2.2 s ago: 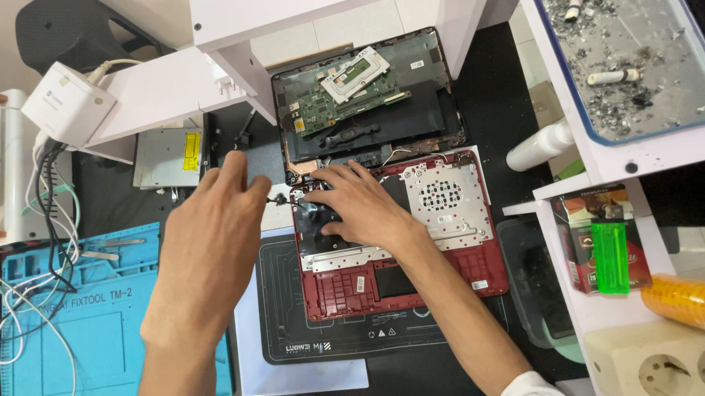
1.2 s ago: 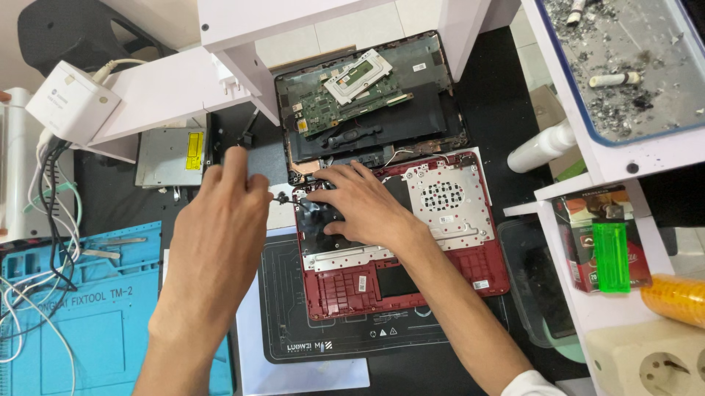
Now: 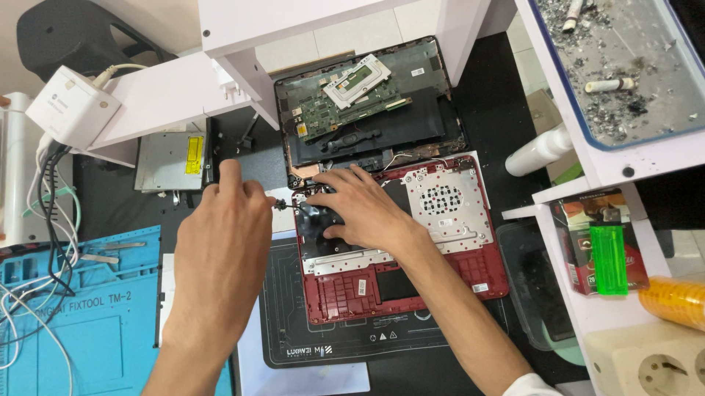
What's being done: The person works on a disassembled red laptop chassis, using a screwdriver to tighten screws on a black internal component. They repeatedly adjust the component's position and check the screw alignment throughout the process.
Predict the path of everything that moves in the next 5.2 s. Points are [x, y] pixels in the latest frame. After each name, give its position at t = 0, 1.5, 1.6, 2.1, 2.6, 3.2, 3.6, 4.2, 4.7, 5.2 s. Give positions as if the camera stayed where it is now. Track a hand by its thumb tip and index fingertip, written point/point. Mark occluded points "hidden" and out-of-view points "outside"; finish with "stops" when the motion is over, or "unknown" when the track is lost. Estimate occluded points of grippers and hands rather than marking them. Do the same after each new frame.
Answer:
black precision screwdriver: [275, 204] [322, 160] [324, 159] [341, 170] [339, 169] [342, 173] [340, 173] [340, 172] [315, 161] [311, 161]
left hand: [245, 221]/[242, 211] [294, 168]/[288, 156] [296, 160]/[292, 157] [304, 160]/[296, 165] [303, 163]/[292, 172] [306, 169]/[293, 184] [304, 168]/[292, 186] [308, 170]/[295, 187] [280, 168]/[270, 168] [270, 168]/[259, 167]
right hand: [329, 239]/[309, 203] [407, 144]/[409, 135] [411, 141]/[415, 134] [397, 162]/[403, 138] [388, 174]/[390, 145] [390, 178]/[388, 156] [390, 171]/[390, 158] [388, 164]/[393, 153] [416, 133]/[421, 128] [432, 122]/[429, 123]

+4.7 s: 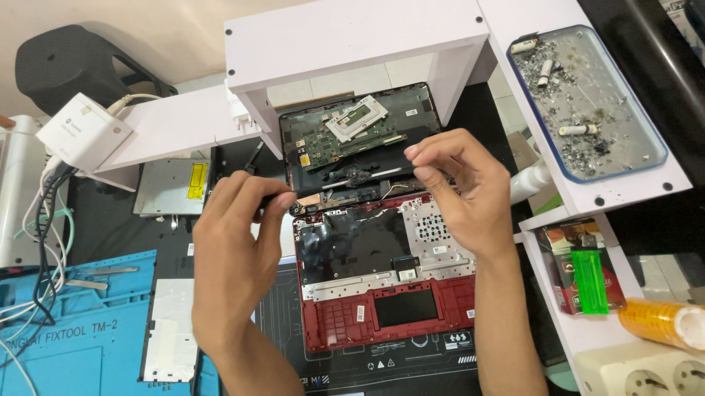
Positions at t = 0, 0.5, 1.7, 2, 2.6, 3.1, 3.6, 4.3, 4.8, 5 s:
black precision screwdriver: [324, 187] [321, 187] [239, 231] [239, 230] [262, 219] [278, 214] [279, 208] [277, 212] [250, 210] [243, 196]
left hand: [293, 192]/[283, 192] [285, 192]/[274, 191] [235, 226]/[224, 227] [234, 224]/[225, 224] [255, 216]/[241, 224] [272, 207]/[251, 213] [251, 216]/[264, 195] [272, 212]/[247, 208] [240, 197]/[225, 201] [228, 187]/[212, 191]
right hand: [415, 165]/[419, 161] [429, 157]/[426, 157] [329, 244]/[323, 212] [329, 243]/[323, 214] [332, 245]/[326, 216] [332, 244]/[327, 214] [331, 243]/[327, 214] [332, 239]/[328, 208] [337, 231]/[332, 203] [339, 224]/[334, 197]

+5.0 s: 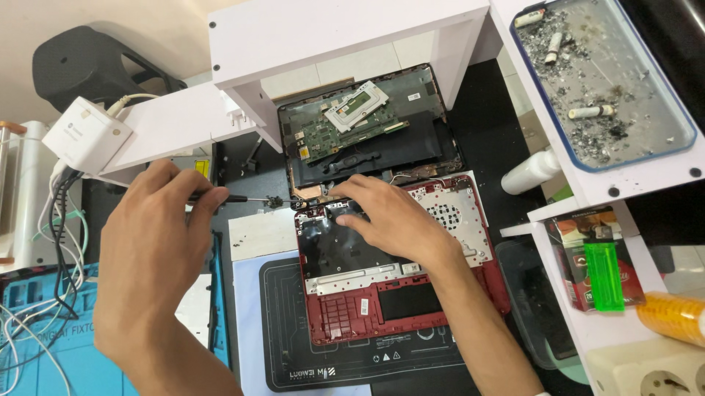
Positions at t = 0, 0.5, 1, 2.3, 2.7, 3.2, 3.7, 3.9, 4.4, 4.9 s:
black precision screwdriver: [236, 198] [286, 203] [308, 205] [311, 206] [311, 203] stops
left hand: [219, 190]/[205, 195] [251, 198]/[244, 202] [277, 190]/[271, 202] [277, 191]/[271, 217] [277, 189]/[271, 214] [281, 191]/[274, 217] [285, 192]/[273, 216] [285, 192]/[272, 216] [286, 194]/[273, 217] [283, 191]/[270, 224]
right hand: [339, 221]/[333, 193] [381, 186]/[376, 176] [365, 195]/[354, 189] [363, 202]/[364, 190] [364, 201]/[365, 189] [365, 198]/[365, 186] [366, 195]/[364, 181] [362, 200]/[362, 184] [362, 197]/[366, 186] [363, 200]/[366, 180]

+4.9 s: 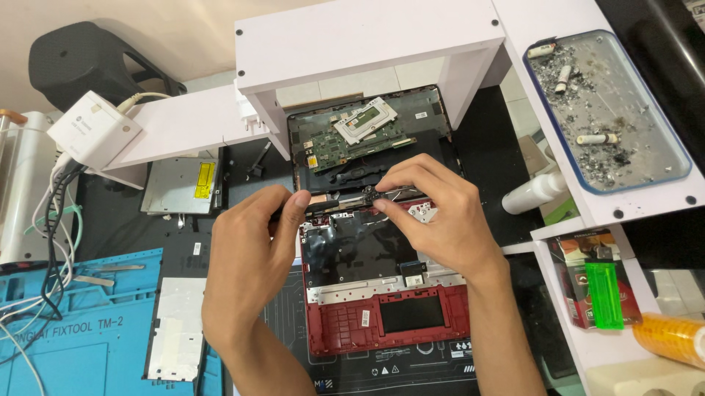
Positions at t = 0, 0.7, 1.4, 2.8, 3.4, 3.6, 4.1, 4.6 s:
left hand: [304, 191]/[286, 223] [306, 195]/[290, 234] [307, 194]/[294, 235] [300, 197]/[283, 224] [290, 197]/[277, 222] [289, 198]/[275, 224] [285, 196]/[278, 234] [287, 199]/[276, 237]
right hand: [379, 205]/[384, 186] [378, 209]/[384, 190] [379, 204]/[380, 192] [424, 165]/[423, 164] [422, 165]/[421, 163] [419, 166]/[419, 164] [421, 170]/[417, 161] [418, 176]/[421, 167]

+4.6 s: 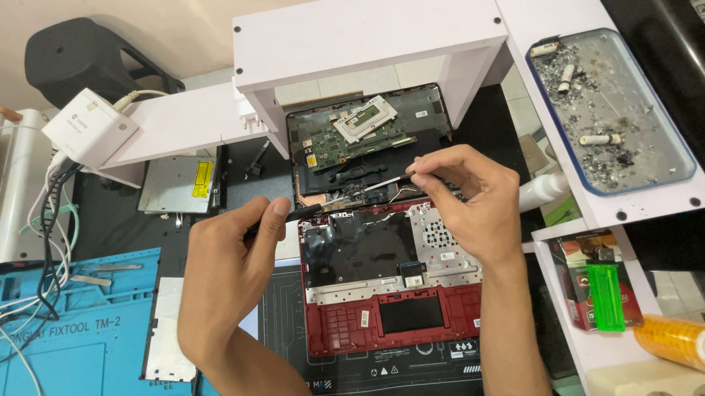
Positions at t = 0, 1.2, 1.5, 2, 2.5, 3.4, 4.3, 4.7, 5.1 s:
black precision screwdriver: [323, 206] [247, 229] [249, 230] [253, 227] [268, 219] [295, 218] [271, 199] [298, 204] [305, 211]
left hand: [284, 199]/[274, 237] [240, 222]/[228, 222] [241, 222]/[227, 224] [249, 229]/[242, 224] [264, 207]/[254, 213] [286, 215]/[257, 207] [262, 194]/[239, 201] [272, 198]/[262, 202] [280, 201]/[273, 225]
right hand: [417, 176]/[421, 166] [383, 206]/[386, 170] [383, 206]/[386, 171] [385, 201]/[387, 171] [387, 195]/[390, 169] [388, 195]/[390, 171] [387, 198]/[389, 170] [393, 198]/[390, 185] [407, 186]/[396, 171]

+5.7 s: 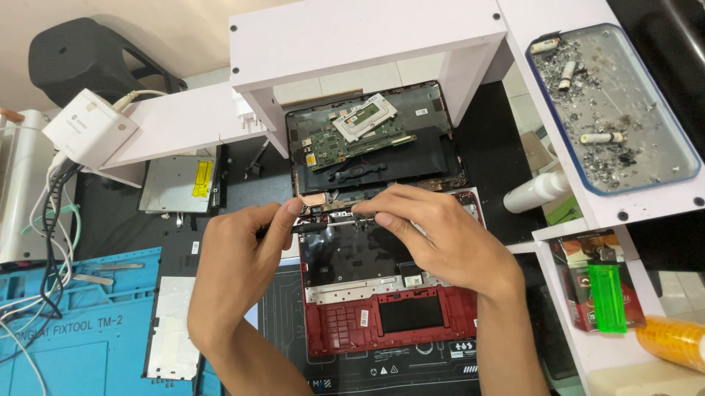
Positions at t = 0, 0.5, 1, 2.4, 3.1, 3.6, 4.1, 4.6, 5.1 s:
black precision screwdriver: [317, 225] [317, 228] [321, 228] [328, 217] [328, 218] [328, 217] [328, 216] [301, 213] [315, 210]
left hand: [297, 202]/[282, 240] [296, 204]/[283, 242] [299, 202]/[289, 234] [316, 226]/[291, 218] [317, 224]/[294, 218] [317, 224]/[294, 219] [319, 222]/[294, 218] [280, 219]/[261, 219] [298, 216]/[277, 220]
right hand: [377, 220]/[361, 207] [382, 224]/[367, 208] [379, 231]/[378, 213] [383, 224]/[386, 205] [385, 221]/[385, 208] [384, 219]/[385, 209] [385, 215]/[386, 207] [431, 172]/[431, 170] [427, 183]/[434, 177]

